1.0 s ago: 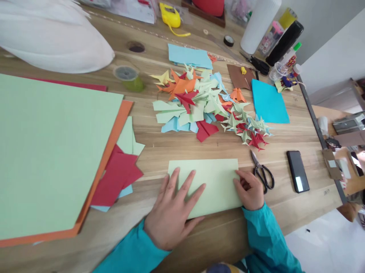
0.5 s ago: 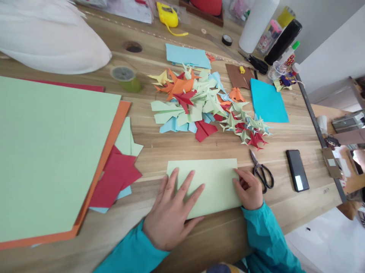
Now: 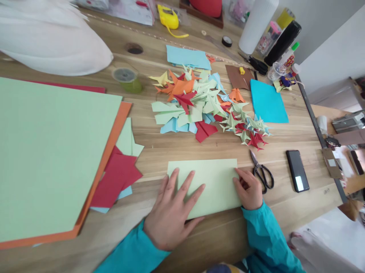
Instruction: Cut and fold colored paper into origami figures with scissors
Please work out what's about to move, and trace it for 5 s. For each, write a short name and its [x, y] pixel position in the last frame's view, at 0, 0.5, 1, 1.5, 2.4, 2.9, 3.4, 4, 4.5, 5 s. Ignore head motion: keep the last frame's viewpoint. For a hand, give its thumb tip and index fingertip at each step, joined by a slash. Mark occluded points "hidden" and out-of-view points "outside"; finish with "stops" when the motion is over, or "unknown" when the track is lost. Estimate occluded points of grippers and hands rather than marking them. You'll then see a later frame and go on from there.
light green paper sheet: [204, 187] [205, 188] [207, 183] [208, 182] [208, 181] [207, 180] [208, 165] stops
left hand: [206, 217]/[205, 187] [207, 218]/[206, 186] [202, 205]/[206, 184] [202, 203]/[206, 181] [204, 204]/[205, 178] [204, 203]/[206, 178] [205, 185]/[205, 162] [205, 184]/[206, 162] [187, 186]/[192, 168] [229, 212]/[229, 191]
right hand: [235, 178]/[233, 170] [234, 179]/[232, 171] [225, 185]/[233, 167] [222, 196]/[232, 164] [197, 218]/[206, 180] [219, 215]/[228, 184] [203, 204]/[210, 172] [222, 205]/[225, 182] [226, 200]/[231, 180] [225, 195]/[230, 177]

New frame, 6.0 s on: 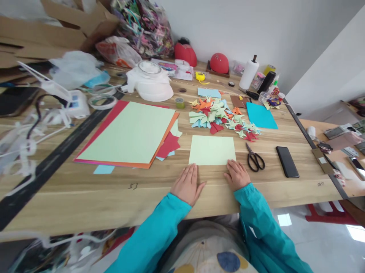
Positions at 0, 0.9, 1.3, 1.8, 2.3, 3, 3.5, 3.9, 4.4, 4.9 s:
light green paper sheet: [213, 150] [211, 148] [211, 147] [216, 142] [214, 143] [209, 143] [202, 138] [207, 145] [216, 140] [212, 142]
left hand: [204, 182]/[197, 164] [213, 163]/[213, 162] [214, 160]/[214, 159] [198, 149]/[201, 149] [208, 153]/[214, 150] [206, 152]/[209, 154] [197, 147]/[203, 147] [210, 154]/[212, 154] [199, 147]/[201, 148] [207, 151]/[212, 148]
right hand: [225, 173]/[225, 164] [215, 165]/[215, 160] [216, 158]/[216, 161] [226, 150]/[223, 151] [223, 152]/[219, 152] [222, 153]/[220, 153] [237, 143]/[234, 145] [219, 155]/[214, 154] [232, 147]/[227, 146] [225, 152]/[220, 150]

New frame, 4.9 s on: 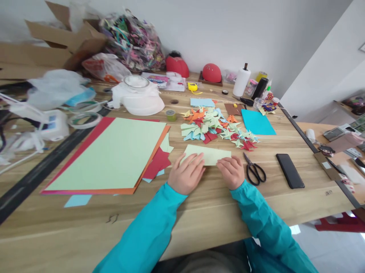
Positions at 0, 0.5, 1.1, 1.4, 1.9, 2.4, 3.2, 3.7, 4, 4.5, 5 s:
light green paper sheet: [206, 156] [192, 160] [209, 155] [215, 153] [198, 166] [207, 177] [208, 184] [205, 173] [201, 167] [201, 161] [195, 157]
left hand: [201, 168]/[205, 163] [198, 166]/[203, 167] [191, 164]/[197, 163] [173, 155]/[175, 150] [194, 160]/[192, 156] [203, 171]/[204, 168] [206, 172]/[206, 172] [202, 164]/[201, 164] [195, 160]/[194, 160] [198, 160]/[196, 155] [191, 155]/[187, 153]
right hand: [222, 166]/[215, 165] [228, 162]/[221, 160] [228, 162]/[222, 160] [240, 154]/[238, 151] [219, 164]/[217, 164] [227, 157]/[233, 168] [234, 154]/[234, 160] [223, 160]/[229, 170] [220, 162]/[225, 171] [223, 161]/[222, 165] [247, 165]/[246, 162]

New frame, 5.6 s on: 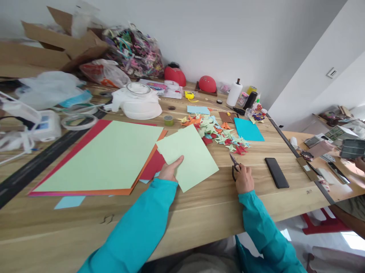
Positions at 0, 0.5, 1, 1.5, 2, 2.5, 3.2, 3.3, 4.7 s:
light green paper sheet: [188, 156] [185, 155] [184, 154] [177, 151] [177, 151] [178, 151] [178, 151] [178, 152] [173, 149]
black-handled scissors: [237, 167] [221, 165] [223, 163] [220, 170] [220, 170] [220, 169] [220, 169] [220, 169] [216, 172]
left hand: [184, 155]/[181, 151] [178, 154]/[177, 151] [180, 156]/[179, 150] [172, 152]/[172, 149] [171, 153]/[175, 150] [172, 153]/[174, 150] [175, 153]/[171, 146] [175, 153]/[172, 147] [167, 151]/[167, 153]
right hand: [239, 172]/[239, 164] [221, 157]/[209, 163] [223, 157]/[208, 164] [222, 166]/[202, 180] [220, 164]/[200, 179] [221, 164]/[200, 179] [222, 162]/[203, 163] [224, 162]/[205, 161] [218, 170]/[204, 163]

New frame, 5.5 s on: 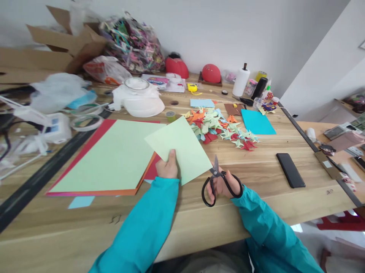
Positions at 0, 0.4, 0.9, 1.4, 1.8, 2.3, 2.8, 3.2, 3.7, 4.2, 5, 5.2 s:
light green paper sheet: [180, 149] [181, 147] [179, 147] [176, 147] [181, 150] [179, 149] [186, 152] [183, 151] [190, 157] [188, 155] [191, 164] [191, 164]
black-handled scissors: [218, 178] [221, 176] [221, 176] [220, 176] [222, 179] [223, 177] [223, 178] [222, 176] [224, 177] [223, 175] [226, 176] [227, 176]
left hand: [173, 150]/[176, 154] [172, 151]/[173, 152] [170, 150]/[166, 149] [167, 149]/[166, 150] [172, 151]/[170, 152] [170, 150]/[169, 151] [177, 153]/[175, 153] [174, 152]/[172, 153] [181, 154]/[180, 154] [179, 153]/[179, 155] [184, 154]/[182, 151] [185, 154]/[181, 152]
right hand: [227, 168]/[203, 169] [232, 166]/[205, 166] [235, 167]/[206, 162] [233, 164]/[205, 164] [231, 166]/[205, 168] [232, 159]/[207, 164] [231, 159]/[205, 170] [233, 158]/[206, 166] [232, 159]/[207, 172] [236, 158]/[208, 164] [235, 162]/[210, 172] [235, 160]/[209, 171]

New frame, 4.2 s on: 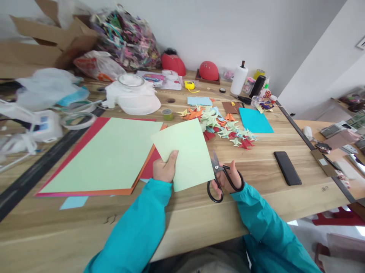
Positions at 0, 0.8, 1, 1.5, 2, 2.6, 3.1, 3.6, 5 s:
light green paper sheet: [185, 153] [188, 163] [187, 163] [186, 164] [187, 164] [186, 165] [187, 164] [192, 170] [193, 176]
left hand: [176, 152]/[176, 154] [180, 153]/[179, 149] [182, 153]/[177, 150] [180, 153]/[175, 151] [181, 154]/[175, 151] [181, 154]/[176, 151] [181, 153]/[175, 151] [187, 156]/[182, 154] [184, 155]/[180, 151]
right hand: [233, 157]/[205, 163] [232, 160]/[207, 171] [232, 158]/[206, 170] [234, 157]/[207, 167] [234, 157]/[206, 169] [232, 155]/[206, 165] [235, 155]/[207, 160] [235, 155]/[209, 161] [235, 161]/[209, 170]

